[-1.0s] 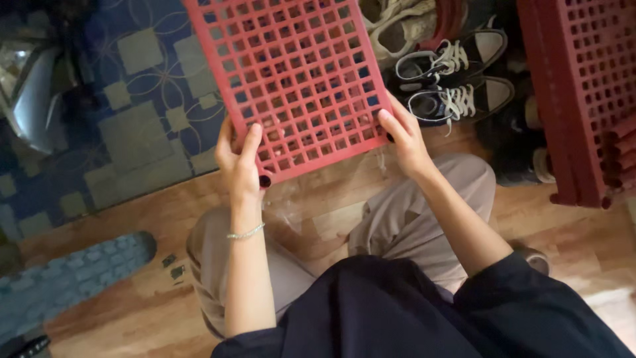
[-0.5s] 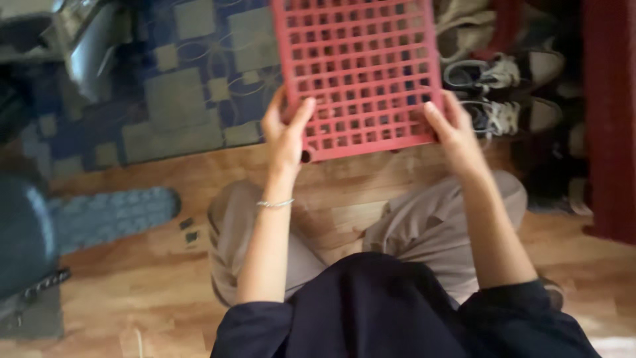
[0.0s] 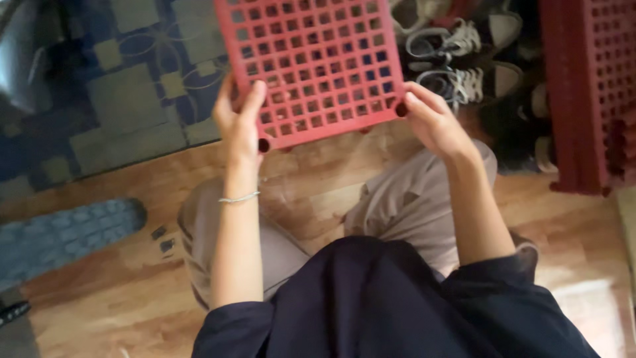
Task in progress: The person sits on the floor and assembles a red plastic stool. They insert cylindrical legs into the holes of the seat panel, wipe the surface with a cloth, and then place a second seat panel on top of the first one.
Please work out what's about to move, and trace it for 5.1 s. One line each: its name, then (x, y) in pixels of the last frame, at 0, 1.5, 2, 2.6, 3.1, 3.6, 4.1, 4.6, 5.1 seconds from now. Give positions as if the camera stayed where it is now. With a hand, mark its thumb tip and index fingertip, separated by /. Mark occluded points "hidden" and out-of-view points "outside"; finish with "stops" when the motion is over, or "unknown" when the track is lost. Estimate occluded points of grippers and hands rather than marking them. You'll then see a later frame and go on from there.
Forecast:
red plastic lattice panel: (313, 55) (272, 31) (233, 25) (247, 44) (269, 52) (272, 54) (276, 55) (293, 60) (296, 61)
left hand: (260, 87)/(247, 67) (214, 82)/(212, 62) (185, 69)/(190, 47) (198, 75)/(195, 50) (227, 73)/(220, 50) (224, 72)/(220, 52) (228, 74)/(221, 48) (233, 74)/(228, 55) (232, 75)/(228, 56)
right hand: (410, 95)/(394, 91) (367, 124)/(363, 106) (376, 123)/(371, 100) (369, 122)/(370, 102) (370, 125)/(377, 97) (370, 122)/(379, 99) (370, 121)/(378, 101) (393, 107)/(377, 96) (390, 101)/(378, 89)

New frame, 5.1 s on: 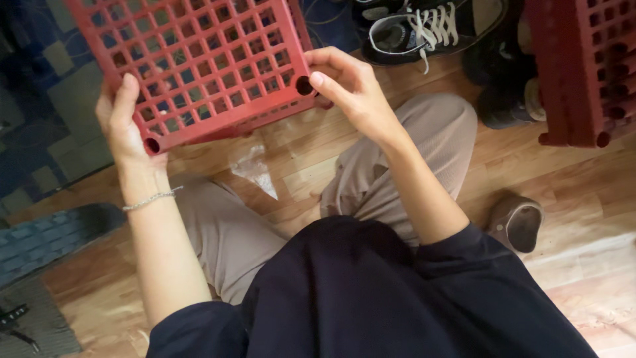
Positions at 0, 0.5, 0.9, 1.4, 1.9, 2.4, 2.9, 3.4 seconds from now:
left hand: (130, 78)/(126, 54) (137, 80)/(131, 54) (143, 87)/(132, 60) (145, 87)/(133, 60) (145, 86)/(134, 57) (145, 89)/(139, 64) (135, 84)/(132, 57) (119, 83)/(138, 56)
right hand: (313, 76)/(302, 62) (317, 79)/(306, 65) (312, 83)/(308, 73) (305, 86)/(306, 75) (302, 84)/(302, 77) (305, 88)/(304, 77) (307, 90)/(307, 80) (307, 92)/(307, 83)

